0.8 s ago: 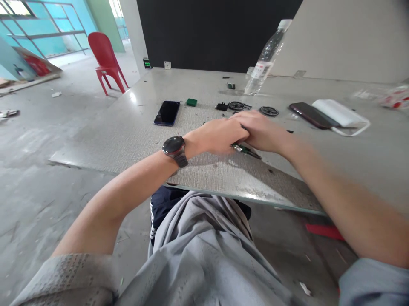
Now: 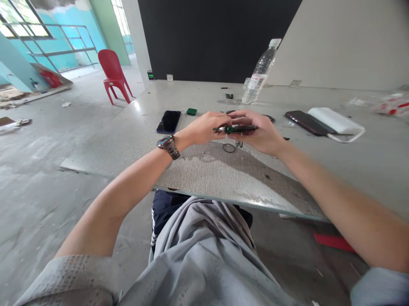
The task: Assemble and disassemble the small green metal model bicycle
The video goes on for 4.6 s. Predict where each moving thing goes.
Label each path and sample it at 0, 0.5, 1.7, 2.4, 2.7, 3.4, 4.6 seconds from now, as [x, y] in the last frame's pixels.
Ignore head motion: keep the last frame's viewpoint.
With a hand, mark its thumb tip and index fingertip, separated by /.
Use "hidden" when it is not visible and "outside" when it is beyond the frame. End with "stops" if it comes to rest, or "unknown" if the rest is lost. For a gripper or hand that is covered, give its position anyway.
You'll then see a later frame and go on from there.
small green model bicycle: [233, 129] [230, 130] [227, 123] [224, 127] [225, 127] [222, 123] [205, 138]
left hand: [223, 133]/[228, 131] [224, 133]/[227, 132] [219, 131]/[220, 126] [217, 133]/[229, 122] [222, 133]/[232, 124] [223, 129]/[209, 132] [218, 137]/[204, 139]
right hand: [228, 137]/[226, 119] [226, 137]/[225, 122] [226, 132]/[228, 128] [223, 133]/[224, 129] [225, 132]/[229, 127] [221, 134]/[228, 126] [222, 134]/[224, 132]

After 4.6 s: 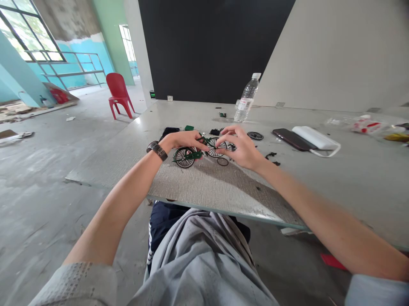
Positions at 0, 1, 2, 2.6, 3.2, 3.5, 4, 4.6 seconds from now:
small green model bicycle: [200, 152] [194, 159] [194, 158] [194, 158] [195, 156] [197, 152] [208, 139] [216, 138]
left hand: [211, 152]/[200, 153] [206, 161]/[200, 163] [205, 159]/[199, 163] [204, 160]/[198, 163] [205, 161]/[196, 158] [206, 155]/[198, 155] [216, 142]/[200, 142] [209, 139]/[211, 139]
right hand: [215, 149]/[217, 147] [214, 161]/[211, 166] [206, 160]/[205, 161] [207, 159]/[204, 161] [208, 156]/[206, 157] [210, 151]/[207, 143] [220, 138]/[220, 133] [221, 142]/[220, 138]

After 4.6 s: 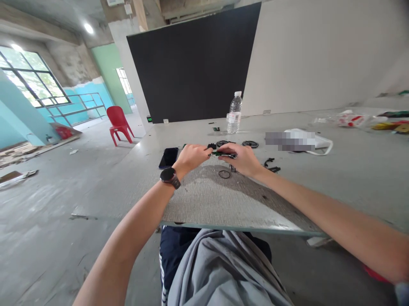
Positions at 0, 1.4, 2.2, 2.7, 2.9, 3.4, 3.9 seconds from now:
small green model bicycle: [213, 153] [213, 154] [202, 147] [203, 147] [204, 147] [204, 148] [209, 151]
left hand: [207, 155]/[208, 154] [208, 156]/[210, 155] [199, 148]/[202, 145] [199, 148]/[202, 145] [200, 148]/[203, 145] [203, 149]/[205, 145] [205, 152]/[207, 150]
right hand: [218, 156]/[216, 153] [218, 158]/[215, 154] [221, 165]/[223, 167] [216, 174]/[219, 171] [217, 172]/[221, 173] [218, 165]/[220, 168] [223, 147]/[220, 150]

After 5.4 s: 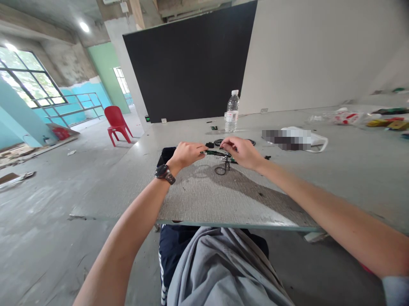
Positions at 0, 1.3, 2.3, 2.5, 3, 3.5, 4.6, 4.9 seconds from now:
left hand: [204, 153]/[207, 150] [204, 151]/[211, 152] [205, 155]/[207, 155] [206, 156]/[207, 155] [209, 155]/[206, 148] [214, 148]/[205, 163] [213, 153]/[214, 160] [212, 153]/[214, 159]
right hand: [221, 144]/[221, 150] [217, 156]/[228, 155] [216, 160]/[225, 157] [217, 161]/[226, 157] [214, 159]/[224, 157] [216, 157]/[225, 156] [223, 144]/[229, 153] [220, 147]/[216, 153]

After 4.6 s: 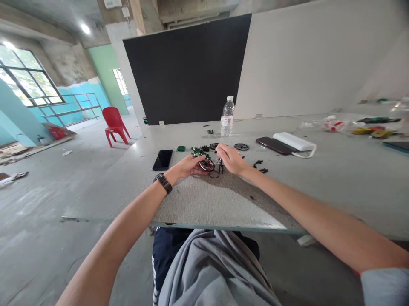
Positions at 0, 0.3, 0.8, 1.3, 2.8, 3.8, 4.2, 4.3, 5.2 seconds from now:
left hand: [207, 156]/[208, 163] [206, 156]/[208, 162] [205, 157]/[208, 162] [206, 156]/[207, 163] [205, 156]/[208, 163] [205, 155]/[208, 164] [208, 161]/[208, 164] [208, 164]/[207, 165] [207, 169]/[208, 165]
right hand: [217, 148]/[222, 157] [214, 151]/[211, 156] [209, 157]/[208, 156] [209, 158]/[208, 158] [213, 161]/[210, 162] [212, 163]/[208, 164] [214, 162]/[208, 165] [214, 162]/[207, 165] [209, 164]/[214, 161]

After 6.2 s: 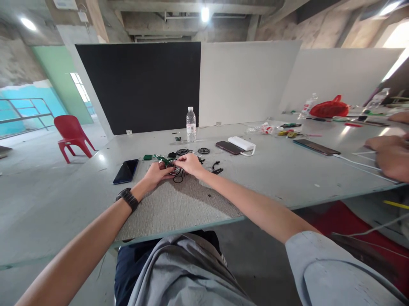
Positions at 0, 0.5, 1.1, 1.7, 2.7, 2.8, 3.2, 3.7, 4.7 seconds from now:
right hand: [174, 162]/[179, 168] [174, 162]/[176, 167] [173, 161]/[175, 166] [173, 160]/[174, 163] [174, 161]/[176, 162] [173, 161]/[176, 159] [177, 160]/[172, 160] stops

